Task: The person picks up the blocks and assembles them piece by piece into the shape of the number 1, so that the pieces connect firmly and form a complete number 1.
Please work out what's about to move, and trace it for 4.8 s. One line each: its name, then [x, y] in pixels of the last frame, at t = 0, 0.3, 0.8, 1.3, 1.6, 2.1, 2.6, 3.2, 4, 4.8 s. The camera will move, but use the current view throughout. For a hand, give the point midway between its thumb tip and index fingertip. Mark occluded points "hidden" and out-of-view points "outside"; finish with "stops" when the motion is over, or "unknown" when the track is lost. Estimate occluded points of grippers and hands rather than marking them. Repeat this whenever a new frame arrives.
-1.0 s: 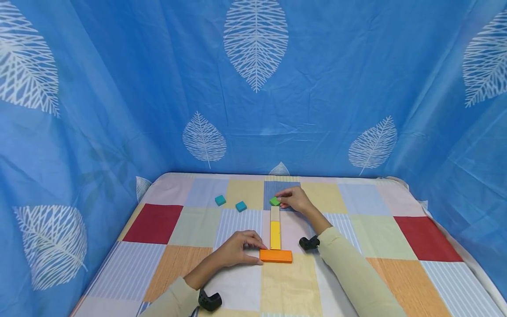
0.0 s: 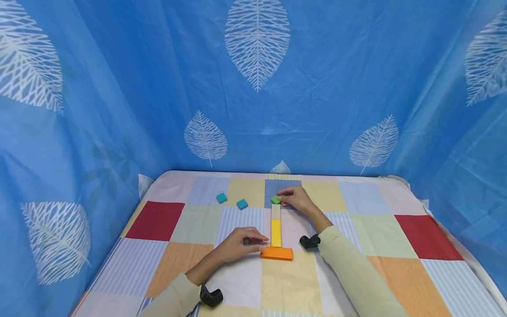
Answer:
small teal square block: [242, 204] [242, 204] [242, 204] [242, 204] [242, 204] [242, 204] [251, 203] [263, 202] [267, 202] [268, 203]
left hand: [268, 246] [264, 237] [252, 220] [241, 206] [241, 204] [244, 206] [252, 204] [265, 203] [270, 205] [269, 204]

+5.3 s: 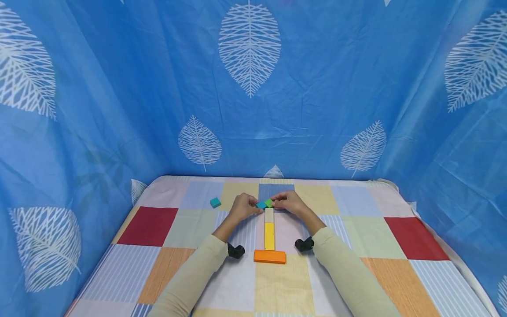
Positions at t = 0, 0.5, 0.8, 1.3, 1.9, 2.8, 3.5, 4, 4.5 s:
left hand: [262, 208] [263, 208] [261, 206] [241, 196] [214, 188] [210, 196] [213, 202] stops

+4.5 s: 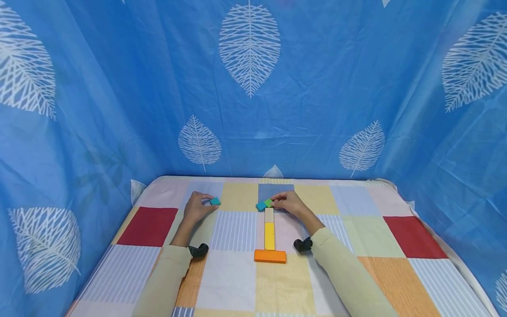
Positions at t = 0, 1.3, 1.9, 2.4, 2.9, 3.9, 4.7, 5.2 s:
small teal square block: [215, 202] [221, 198] [232, 200] [241, 206] [246, 210] [249, 213] [252, 213] [255, 212]
left hand: [215, 204] [222, 199] [234, 201] [243, 209] [248, 212] [249, 215] [253, 215] [255, 215]

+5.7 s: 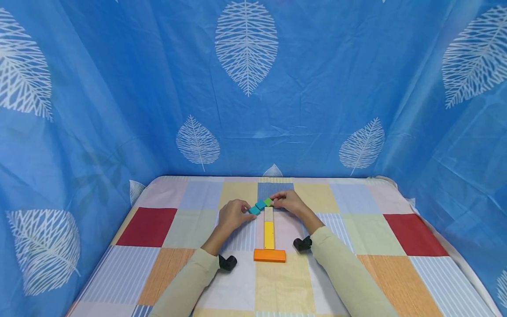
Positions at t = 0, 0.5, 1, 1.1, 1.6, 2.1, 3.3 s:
left hand: [254, 214] [255, 214] [255, 213] [255, 214] [255, 213] [255, 213] [227, 190]
right hand: [273, 201] [273, 201] [273, 202] [273, 202] [273, 201] [273, 201] [296, 181]

